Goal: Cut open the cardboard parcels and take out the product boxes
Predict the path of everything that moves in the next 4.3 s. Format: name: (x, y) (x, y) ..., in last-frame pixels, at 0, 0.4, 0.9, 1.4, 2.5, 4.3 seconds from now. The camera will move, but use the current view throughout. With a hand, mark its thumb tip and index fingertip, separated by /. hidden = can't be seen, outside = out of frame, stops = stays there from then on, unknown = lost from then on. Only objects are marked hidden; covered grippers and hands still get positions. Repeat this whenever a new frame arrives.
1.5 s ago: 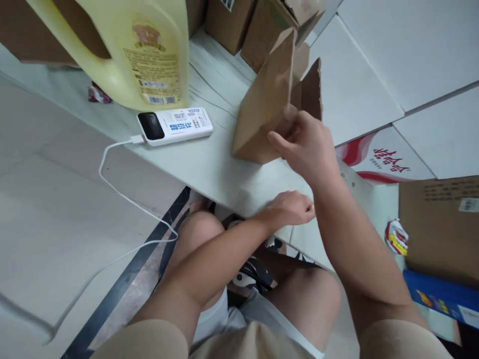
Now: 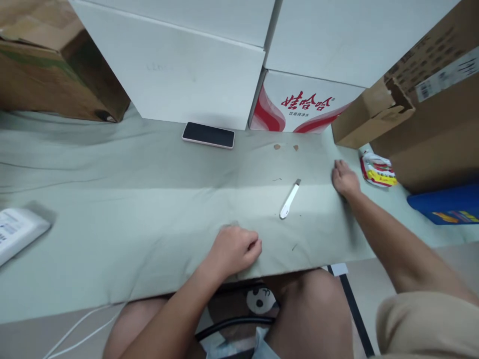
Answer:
white utility knife: (290, 199) (290, 199) (276, 192) (56, 82) (327, 231) outside
cardboard parcel with green print: (64, 65) (64, 65) (64, 65) (64, 65) (210, 169) (269, 226)
left hand: (256, 242)/(245, 254) (252, 245)/(241, 263) (220, 249)/(212, 270) (205, 237)/(202, 254) outside (232, 253)/(232, 198)
right hand: (334, 165)/(335, 159) (316, 212)/(319, 201) (265, 192)/(272, 186) (77, 98)/(99, 106) (306, 213)/(308, 200) (357, 316)/(344, 319)

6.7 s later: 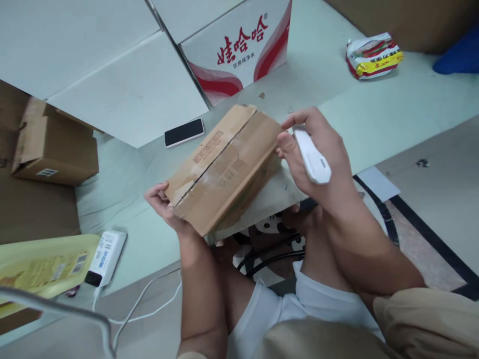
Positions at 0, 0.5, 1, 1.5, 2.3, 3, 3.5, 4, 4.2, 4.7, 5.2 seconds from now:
white utility knife: (311, 155) (273, 156) (259, 163) hidden hidden (260, 176) (262, 145) (278, 154) (291, 161) stops
cardboard parcel with green print: (223, 170) (213, 157) (210, 181) (208, 208) (195, 220) (203, 214) (205, 212) (232, 188) (240, 196) (220, 209) (205, 202)
light blue and white product box: hidden hidden hidden (207, 203) (196, 220) (197, 203) (198, 194) (229, 167) (242, 189) (224, 234) (224, 234)
left hand: (174, 190)/(162, 192) (204, 209)/(180, 189) unknown
right hand: (272, 134)/(278, 132) (266, 162)/(262, 147) (264, 145)/(263, 138) (251, 177)/(239, 190) (240, 207)/(227, 204) (257, 149)/(253, 157) (266, 156)/(263, 157) (289, 154)/(285, 162) (317, 197)/(270, 190) (242, 219)/(227, 221) (247, 217)/(243, 217)

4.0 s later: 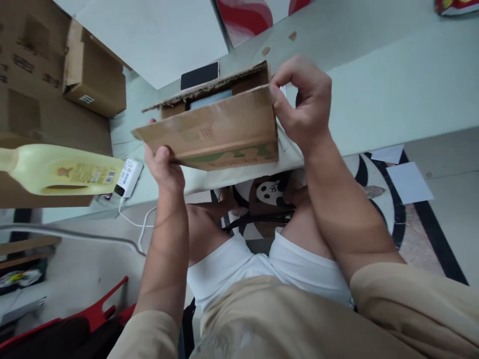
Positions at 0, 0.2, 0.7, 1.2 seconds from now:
cardboard parcel with green print: (213, 125) (212, 126) (191, 133) (186, 131)
light blue and white product box: (211, 99) (214, 119) (190, 156) (190, 156)
left hand: (157, 144)/(158, 128) (130, 159)/(163, 154) (177, 155)/(197, 161) (154, 157)/(126, 156)
right hand: (262, 81)/(270, 103) (258, 115)/(239, 124) (207, 146)/(202, 153) (209, 142)/(215, 151)

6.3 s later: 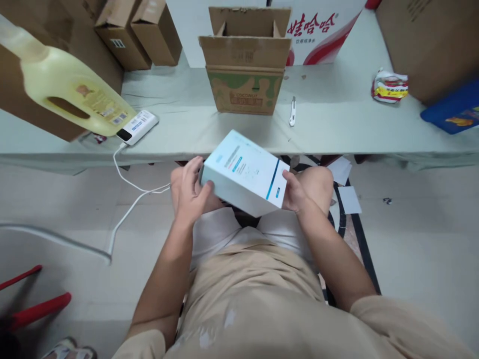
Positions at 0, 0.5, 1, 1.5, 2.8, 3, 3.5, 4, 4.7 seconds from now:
cardboard parcel with green print: (245, 70) (245, 70) (245, 70) (245, 70) (245, 70) (245, 70) (245, 70) (211, 47) (218, 47)
light blue and white product box: (245, 174) (256, 151) outside (267, 110) (337, 12) stops
left hand: (212, 182)/(204, 159) (243, 177)/(236, 153) (232, 76)/(224, 5) (245, 153)/(250, 135) (232, 136)/(230, 129) stops
right hand: (279, 168)/(265, 172) (271, 179)/(274, 167) (290, 94)/(303, 45) unknown

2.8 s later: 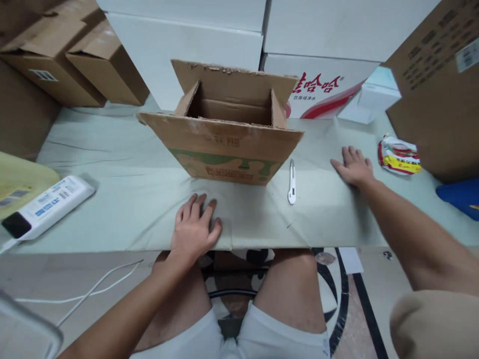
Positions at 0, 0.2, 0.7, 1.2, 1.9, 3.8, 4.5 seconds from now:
cardboard parcel with green print: (227, 130) (227, 130) (227, 130) (220, 152) (227, 161) (401, 102) (376, 106)
right hand: (332, 159)/(328, 153) (336, 162)/(342, 151) (315, 191)/(320, 188) (270, 192)/(257, 179) (275, 218)/(281, 201) (427, 114)/(400, 103) (342, 138)/(338, 141)

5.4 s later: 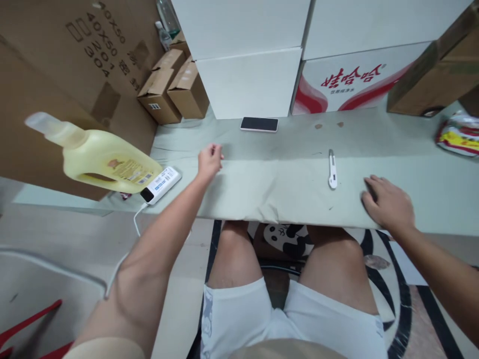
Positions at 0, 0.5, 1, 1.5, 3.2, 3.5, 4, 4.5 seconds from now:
white utility knife: (332, 170) (332, 170) (332, 170) (332, 170) hidden (346, 176) (253, 204) (266, 195)
small taped cardboard parcel: (189, 90) (189, 90) (195, 96) (213, 123) (248, 185) (243, 183) stops
left hand: (229, 153)/(223, 151) (195, 100)/(176, 90) (203, 104)/(171, 87) (249, 132)/(220, 112) (228, 195)/(223, 178) (227, 191)/(223, 174) (234, 191)/(226, 170) (231, 193)/(224, 173)
right hand: (365, 190)/(363, 180) (361, 194)/(362, 184) (360, 189)/(360, 180) (365, 188)/(362, 175) (326, 183)/(328, 174) (358, 178)/(348, 178) (263, 209)/(259, 204) (267, 193)/(265, 193)

